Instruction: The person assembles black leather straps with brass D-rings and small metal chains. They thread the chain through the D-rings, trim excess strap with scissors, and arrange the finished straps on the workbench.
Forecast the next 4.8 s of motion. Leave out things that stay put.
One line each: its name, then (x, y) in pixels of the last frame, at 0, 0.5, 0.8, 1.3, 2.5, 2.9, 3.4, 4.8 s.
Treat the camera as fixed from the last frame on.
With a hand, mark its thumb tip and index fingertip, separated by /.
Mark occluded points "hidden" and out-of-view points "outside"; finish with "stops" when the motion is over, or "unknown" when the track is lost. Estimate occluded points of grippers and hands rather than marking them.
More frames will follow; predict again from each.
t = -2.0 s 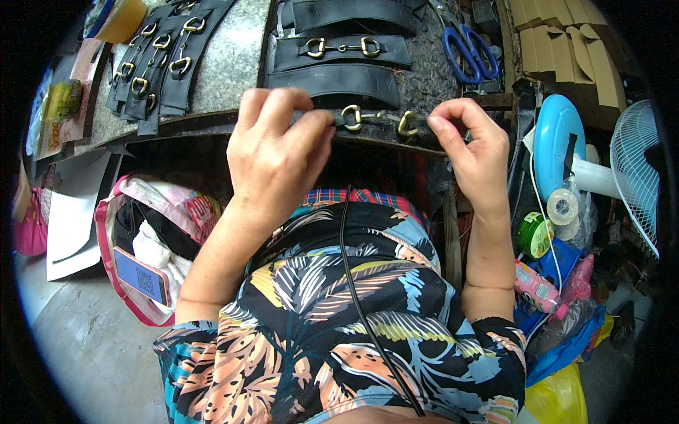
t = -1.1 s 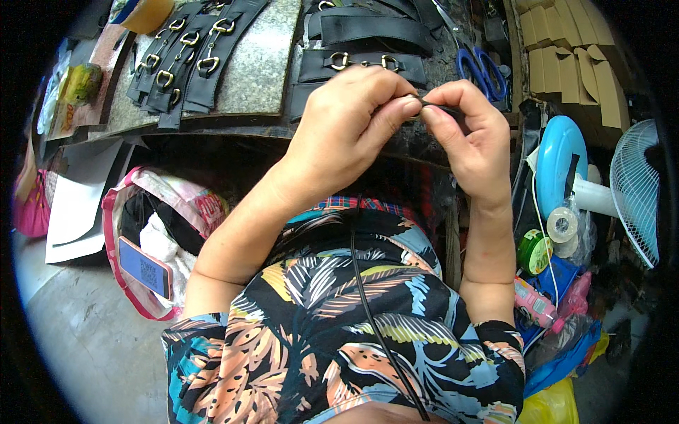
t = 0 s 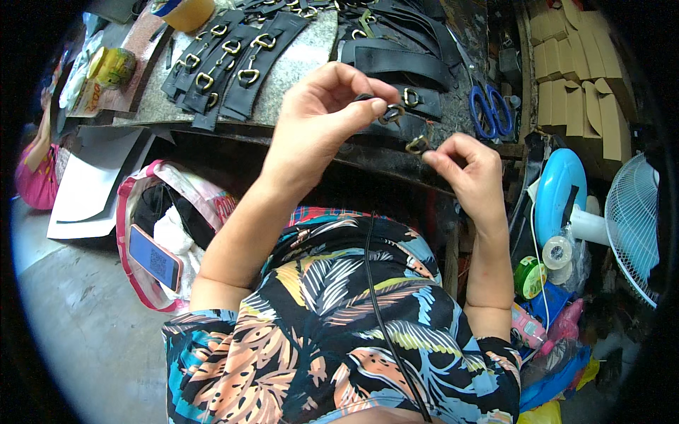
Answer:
brass D-ring chain with black tabs: (404, 128) (417, 103) (419, 123) (387, 125) (367, 137) (366, 127) (366, 133) hidden
blue-handled scissors: (483, 93) (483, 93) (483, 93) (483, 93) (478, 97) (478, 92) (467, 161) (449, 191)
left hand: (381, 98)/(372, 90) (419, 119)/(425, 89) (409, 128)/(422, 107) (390, 139)/(405, 139) (391, 104)/(385, 103) (386, 89)/(381, 89) (394, 87)/(390, 84) (409, 117)/(402, 117)
right hand: (428, 155)/(438, 155) (437, 118)/(432, 109) (438, 119)/(430, 117) (434, 120)/(426, 114) (479, 106)/(489, 92) (488, 111)/(496, 90) (462, 201)/(484, 165) (435, 232)/(462, 209)

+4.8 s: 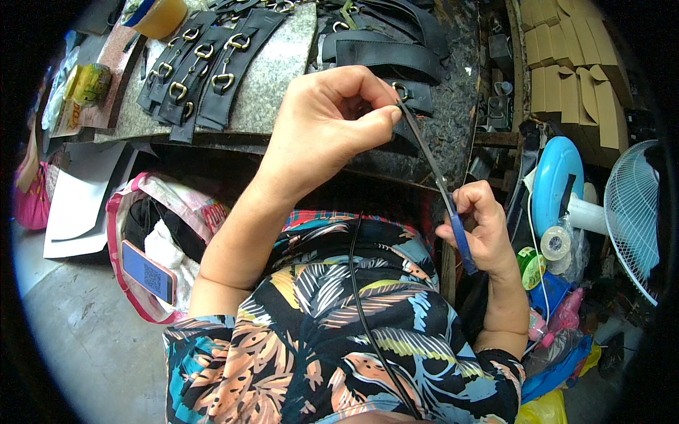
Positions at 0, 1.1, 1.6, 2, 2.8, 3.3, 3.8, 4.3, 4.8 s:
brass D-ring chain with black tabs: hidden (384, 122) (368, 125) (383, 109) (366, 118) (356, 106) (342, 89) (352, 98) (360, 105)
blue-handled scissors: (443, 191) (461, 100) (461, 100) (461, 100) (461, 100) (456, 100) (476, 130) (441, 178) (437, 188)
left hand: (398, 116)/(390, 116) (343, 96)/(329, 78) (308, 128)/(325, 101) (389, 119)/(392, 103) (389, 122)/(382, 116) (378, 112)/(378, 108) (373, 89)/(375, 89) (385, 102)/(386, 101) (391, 112)/(391, 111)
right hand: (430, 232)/(458, 208) (377, 151)/(377, 128) (420, 121)/(416, 115) (422, 109)/(409, 103) (405, 113)/(395, 109) (464, 110)/(470, 104) (466, 169)/(471, 140) (428, 232)/(448, 195) (421, 230)/(441, 204)

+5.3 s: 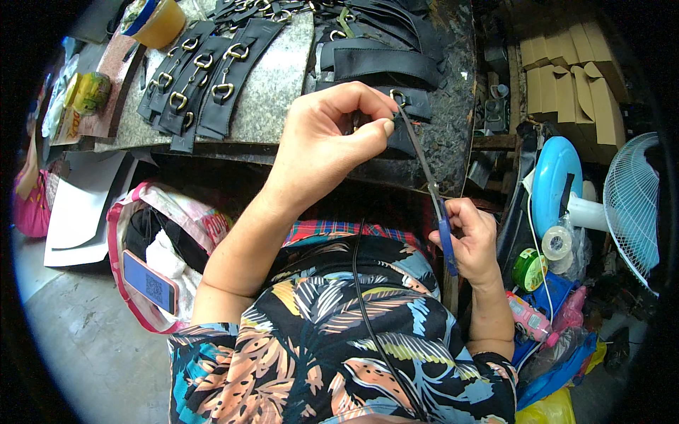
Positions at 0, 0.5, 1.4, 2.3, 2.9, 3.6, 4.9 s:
brass D-ring chain with black tabs: (358, 120) (362, 112) (374, 137) (372, 135) (373, 134) (370, 124) (367, 129)
blue-handled scissors: (436, 195) (459, 90) stops
left hand: (389, 127)/(390, 124) (387, 122)/(381, 86) (346, 140)/(365, 111) (307, 139)/(316, 124) (340, 136)/(349, 112) (350, 109)/(356, 95) (339, 138)/(349, 123)
right hand: (424, 234)/(443, 209) (467, 106)/(479, 100) (424, 135)/(433, 138) (399, 146)/(401, 131) (405, 136)/(407, 116) (407, 112)/(405, 101) (396, 127)/(383, 109)

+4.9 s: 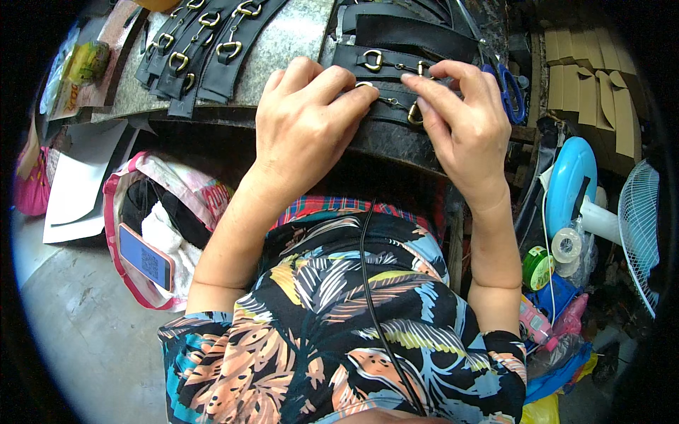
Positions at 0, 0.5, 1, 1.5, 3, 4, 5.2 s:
brass D-ring chain with black tabs: (390, 102) (370, 98) hidden hidden hidden (405, 110) (401, 118)
black leather strap: (388, 105) (368, 104) (359, 110) (366, 100) (391, 92) (396, 96) (398, 113)
left hand: (358, 108)/(371, 93) (319, 108)/(322, 80) (328, 106)/(330, 83) (359, 91)/(356, 67) (362, 93)/(365, 68) (354, 64)/(357, 60) (350, 129)/(355, 118)
right hand: (422, 103)/(410, 81) (380, 103)/(376, 90) (368, 107)/(370, 93) (375, 106)/(381, 98) (376, 89)/(385, 80) (405, 84)/(397, 78) (392, 126)/(393, 102)

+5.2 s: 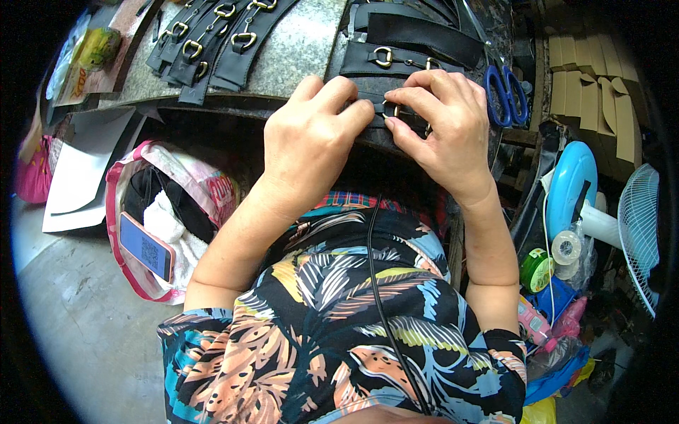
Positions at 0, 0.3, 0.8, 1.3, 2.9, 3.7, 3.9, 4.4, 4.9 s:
brass D-ring chain with black tabs: (404, 113) (409, 114) (433, 121) (420, 131) (433, 122) (427, 107) (427, 116) (423, 114) (422, 115)
black leather strap: (402, 108) (407, 115) (447, 124) (425, 136) (427, 92) (446, 83) (440, 85) (447, 86) (440, 90)
left hand: (355, 123)/(360, 112) (358, 122)/(358, 116) (423, 127)/(436, 99) (452, 119)/(447, 97) (438, 60)/(437, 48) (424, 69)/(434, 66) (421, 73)/(430, 68) (427, 86)/(426, 73) (431, 90)/(425, 79)
right hand: (395, 121)/(397, 98) (427, 113)/(434, 82) (451, 137)/(467, 127) (471, 102)/(474, 66) (449, 81)/(454, 71) (441, 85)/(445, 79) (440, 80)/(439, 76) (435, 84)/(438, 79) (435, 83)/(440, 89)

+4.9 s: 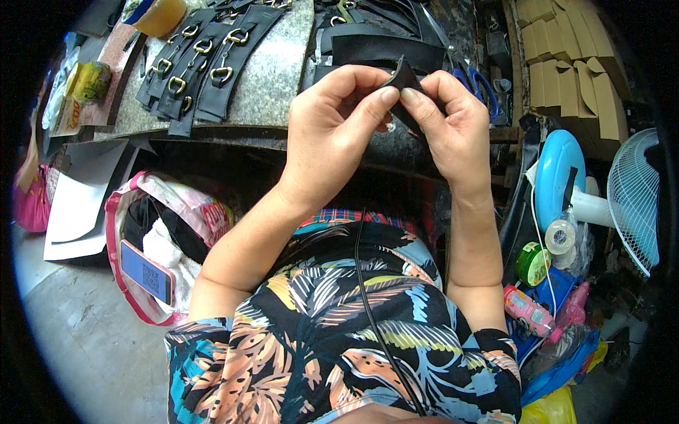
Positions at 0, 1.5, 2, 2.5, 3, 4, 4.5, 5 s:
brass D-ring chain with black tabs: (390, 127) (425, 140) (422, 151) (420, 149) (422, 146) (394, 141) (399, 144) hidden
black leather strap: (405, 101) (410, 116) (404, 118) (419, 118) (412, 113) (398, 113) (403, 133) (412, 135)
left hand: (395, 103)/(389, 93) (391, 91)/(395, 76) (392, 105)/(391, 85) (393, 115)/(414, 97) (403, 102)/(404, 94) (395, 82)/(397, 64) (385, 137)/(401, 106) (398, 149)/(401, 137)
right hand: (400, 94)/(407, 99) (410, 87)/(410, 111) (403, 104)/(400, 107) (405, 99)/(406, 104) (403, 108)/(405, 104) (427, 114)/(437, 105) (426, 128)/(439, 116) (434, 136)/(437, 129)

